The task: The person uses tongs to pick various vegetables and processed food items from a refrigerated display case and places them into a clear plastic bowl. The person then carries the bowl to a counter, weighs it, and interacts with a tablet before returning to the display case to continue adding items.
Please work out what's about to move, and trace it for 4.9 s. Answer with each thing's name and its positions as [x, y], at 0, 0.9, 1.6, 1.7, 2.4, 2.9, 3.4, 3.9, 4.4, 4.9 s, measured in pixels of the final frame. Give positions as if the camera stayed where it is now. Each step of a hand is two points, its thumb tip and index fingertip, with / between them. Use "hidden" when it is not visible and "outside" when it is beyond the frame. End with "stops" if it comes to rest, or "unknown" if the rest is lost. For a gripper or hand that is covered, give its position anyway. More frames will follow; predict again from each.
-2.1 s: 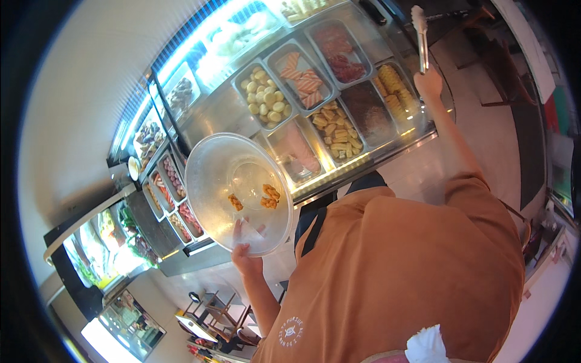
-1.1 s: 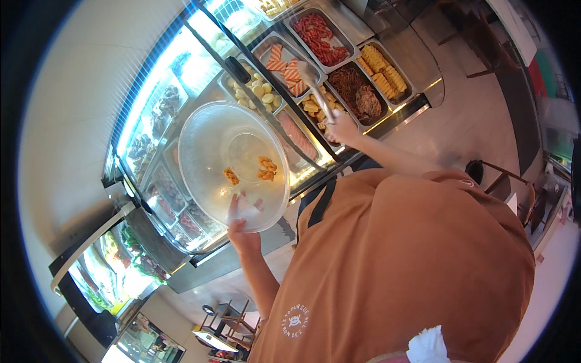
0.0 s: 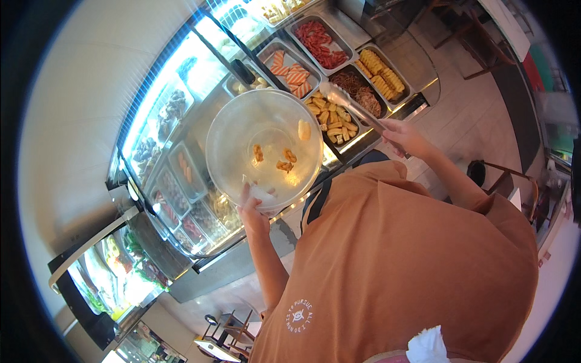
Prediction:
clear plastic bowl: [264, 151] [264, 157] [293, 136] [289, 138] [285, 299] [284, 335] [245, 335] [215, 337] [207, 344] [185, 335]
metal tongs: [356, 109] [354, 122] [334, 88] [326, 84] [286, 285] [275, 329] [232, 326] [200, 326] [194, 337] [175, 329]
white paper receipt: [261, 195] [263, 200] [286, 184] [283, 188] [301, 352] outside [250, 361] [219, 355] [219, 358] [195, 340]
yellow fried tofu piece: [304, 131] [283, 150] [302, 135] [299, 137] [292, 296] [288, 333] [247, 333] [215, 335] [206, 343] [184, 334]
yellow fried tofu piece: hidden [332, 107] [299, 104] [296, 108] [283, 293] [279, 332] [239, 331] [209, 332] [201, 341] [180, 332]
yellow fried tofu piece: hidden hidden [282, 163] [281, 163] [287, 301] [287, 336] [247, 336] [217, 338] [208, 345] [186, 335]
left hand: [258, 201]/[249, 182] [258, 208]/[251, 187] [284, 193]/[272, 172] [283, 196]/[270, 175] [309, 351]/[286, 357] outside [253, 361]/[244, 361] [221, 356]/[216, 355] [218, 358]/[215, 356] [194, 341]/[193, 338]
right hand: [381, 132]/[373, 126] [366, 132]/[364, 136] [346, 117]/[341, 107] [337, 118]/[332, 108] [307, 293]/[296, 284] [290, 332]/[284, 327] [245, 330]/[241, 326] [211, 332]/[209, 328] [201, 340]/[199, 337] [178, 331]/[179, 329]

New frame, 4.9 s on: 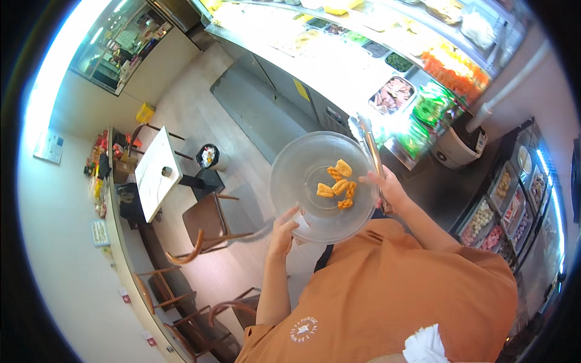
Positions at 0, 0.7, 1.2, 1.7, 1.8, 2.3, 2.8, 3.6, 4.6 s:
clear plastic bowl: [324, 187] [244, 61] [250, 34] [263, 19] [263, 17] [270, 12] [265, 11] [270, 11] [283, 9]
metal tongs: [371, 152] [305, 29] [300, 18] [299, 11] [298, 10] [290, 5] [295, 8] [298, 6] [310, 11]
white paper receipt: [300, 225] [230, 77] [232, 46] [244, 29] [244, 27] [252, 21] [248, 22] [252, 22] [263, 19]
yellow fried tofu piece: [340, 187] [253, 59] [256, 34] [268, 20] [268, 18] [273, 14] [269, 13] [274, 12] hidden
yellow fried tofu piece: [343, 168] [256, 52] [261, 29] [273, 15] [273, 14] [278, 10] [274, 9] [278, 8] hidden
yellow fried tofu piece: [325, 191] [246, 63] [249, 36] [262, 21] [262, 19] [268, 14] [264, 14] [268, 13] hidden
white food slices: hidden hidden hidden hidden hidden hidden [297, 2] [263, 14] [280, 10]
left hand: [295, 225]/[299, 209] [226, 75]/[232, 73] [231, 42]/[236, 42] [245, 25]/[249, 25] [246, 22]/[250, 23] [255, 18]/[254, 18] [251, 17]/[251, 18] [255, 17]/[254, 17] [266, 14]/[268, 15]
right hand: [372, 173]/[371, 171] [306, 30]/[302, 36] [298, 20]/[298, 25] [297, 12]/[296, 15] [297, 11]/[296, 14] [287, 7]/[288, 10] [293, 8]/[293, 12] [293, 9]/[294, 13] [304, 14]/[306, 18]

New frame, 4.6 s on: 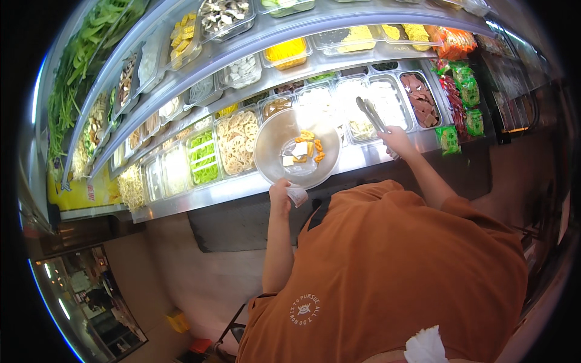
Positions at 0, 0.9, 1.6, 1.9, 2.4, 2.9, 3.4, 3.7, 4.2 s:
clear plastic bowl: [297, 149] [310, 145] [320, 147] [316, 148] [322, 145] [333, 134] [327, 138] [319, 143] [309, 150]
metal tongs: [374, 121] [385, 111] [384, 114] [386, 117] [391, 106] [376, 137] [366, 146] [373, 128] [396, 116]
white paper receipt: [297, 194] [306, 191] [312, 193] [310, 193] [312, 190] [320, 184] [311, 185] [305, 189] [300, 194]
white food slices: [294, 154] [307, 151] [317, 151] [313, 152] [317, 148] hidden hidden hidden hidden
bunch of white vegetable strips: hidden [369, 98] [371, 100] [371, 100] [364, 84] [325, 133] [318, 136] [312, 141] [303, 145]
left hand: [286, 182]/[289, 180] [296, 176]/[298, 177] [303, 178]/[306, 176] [301, 180]/[304, 178] [305, 175]/[306, 174] [313, 167]/[315, 162] [306, 175]/[307, 165] [299, 180]/[298, 167] [292, 187]/[289, 175]
right hand: [378, 133]/[380, 137] [395, 127]/[395, 130] [392, 127]/[393, 131] [394, 131]/[395, 133] [408, 134]/[406, 134] [391, 157]/[392, 163] [387, 162]/[386, 162] [400, 153]/[393, 146] [399, 136]/[403, 141]

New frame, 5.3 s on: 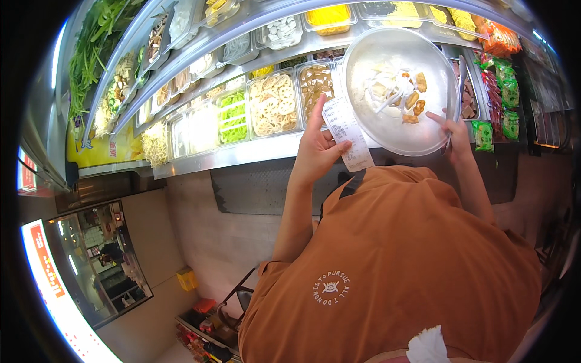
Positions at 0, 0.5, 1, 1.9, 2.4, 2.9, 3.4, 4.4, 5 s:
clear plastic bowl: [400, 92] [392, 103] [395, 102] [390, 110] [391, 103] [433, 89] [453, 81] [485, 82] [479, 84]
metal tongs: [458, 95] [451, 101] [453, 104] [450, 108] [450, 99] [492, 80] hidden hidden [534, 80]
white paper receipt: [347, 134] [339, 137] [343, 130] [334, 132] [338, 125] [368, 106] [424, 124] [470, 131] [452, 136]
bunch of white vegetable strips: [386, 91] [381, 106] [386, 106] [383, 113] [386, 106] [428, 79] [451, 79] [481, 82] [467, 88]
left hand: [350, 142]/[322, 96] [346, 151]/[327, 111] [345, 150]/[332, 108] [327, 144]/[320, 106] [335, 133]/[320, 99] [377, 103]/[378, 95] [421, 110]/[425, 98] [466, 106]/[464, 102] [452, 102]/[453, 106]
right hand: [445, 122]/[443, 109] [437, 128]/[436, 116] [440, 127]/[440, 121] [432, 129]/[435, 121] [434, 122]/[435, 116] [479, 112]/[477, 105] unknown

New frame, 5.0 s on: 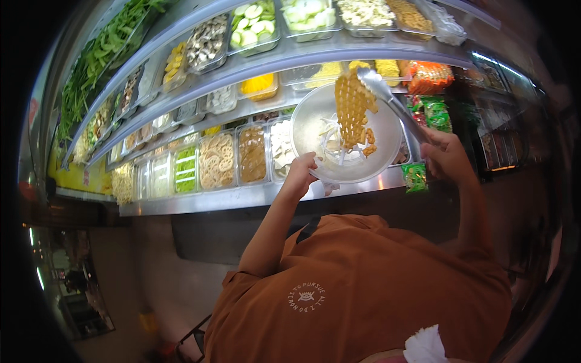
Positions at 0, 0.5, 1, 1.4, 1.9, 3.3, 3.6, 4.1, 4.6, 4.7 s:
clear plastic bowl: [347, 133] [219, 216] [166, 256] [157, 234] [149, 214] [149, 192] [147, 188] [145, 194] stops
metal tongs: [399, 109] [230, 199] [186, 198] [190, 176] [181, 169] [149, 174] [144, 184] [176, 178] stops
white paper receipt: [316, 186] [223, 252] [175, 281] [163, 257] [151, 237] [148, 215] [145, 211] [145, 217] stops
bunch of white vegetable strips: [333, 141] [216, 223] [167, 261] [158, 238] [150, 218] [148, 195] [145, 190] hidden hidden hidden
golden lattice-patterned food sheet: [353, 109] [234, 196] [170, 247] [163, 225] [158, 206] [165, 182] [163, 173] [155, 187] stops
lotus root slices: hidden hidden hidden hidden [173, 171] [138, 166] [134, 184] [153, 202] stops
left hand: [314, 156]/[318, 159] [211, 249]/[214, 237] [167, 281]/[168, 273] [155, 256]/[157, 249] [144, 235]/[147, 228] [141, 210]/[145, 204] [138, 206]/[143, 199] [138, 214]/[142, 208] stops
right hand: [422, 150]/[416, 130] [247, 220]/[248, 206] [191, 207]/[196, 203] [196, 182]/[197, 172] [186, 174]/[189, 167] [155, 186]/[152, 176] [150, 193]/[145, 183] [179, 187]/[182, 181] [180, 189]/[185, 186] [180, 189]/[184, 186]

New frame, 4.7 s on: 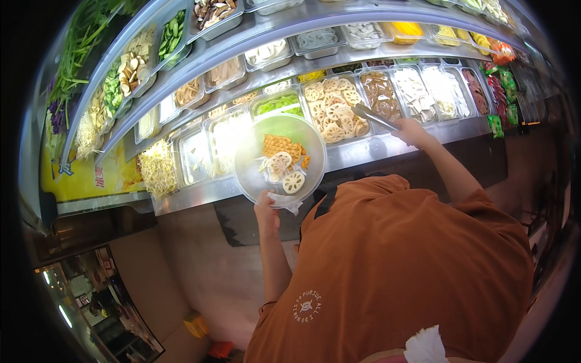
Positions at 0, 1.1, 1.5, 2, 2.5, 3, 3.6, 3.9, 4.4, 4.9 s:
clear plastic bowl: [281, 161] [407, 119] [506, 171] [547, 170] [571, 145] hidden hidden hidden hidden hidden
metal tongs: [378, 119] [463, 143] [530, 199] [566, 186] hidden hidden hidden hidden hidden hidden
white paper receipt: [286, 202] [378, 145] [488, 182] [538, 177] [566, 151] hidden hidden hidden hidden hidden
golden lattice-patterned food sheet: [282, 148] [416, 106] [512, 170] [549, 171] [572, 146] hidden hidden hidden hidden hidden
lotus root slices: [287, 172] [394, 127] [494, 176] [540, 175] [568, 149] hidden hidden hidden hidden hidden
left hand: [269, 196]/[271, 190] [378, 135]/[375, 122] [493, 171]/[491, 164] [542, 165]/[540, 165] [568, 143]/[566, 141] unknown
right hand: [394, 132]/[392, 128] [469, 173]/[465, 168] [524, 219]/[524, 211] [564, 198]/[563, 194] [576, 179]/[575, 177] unknown

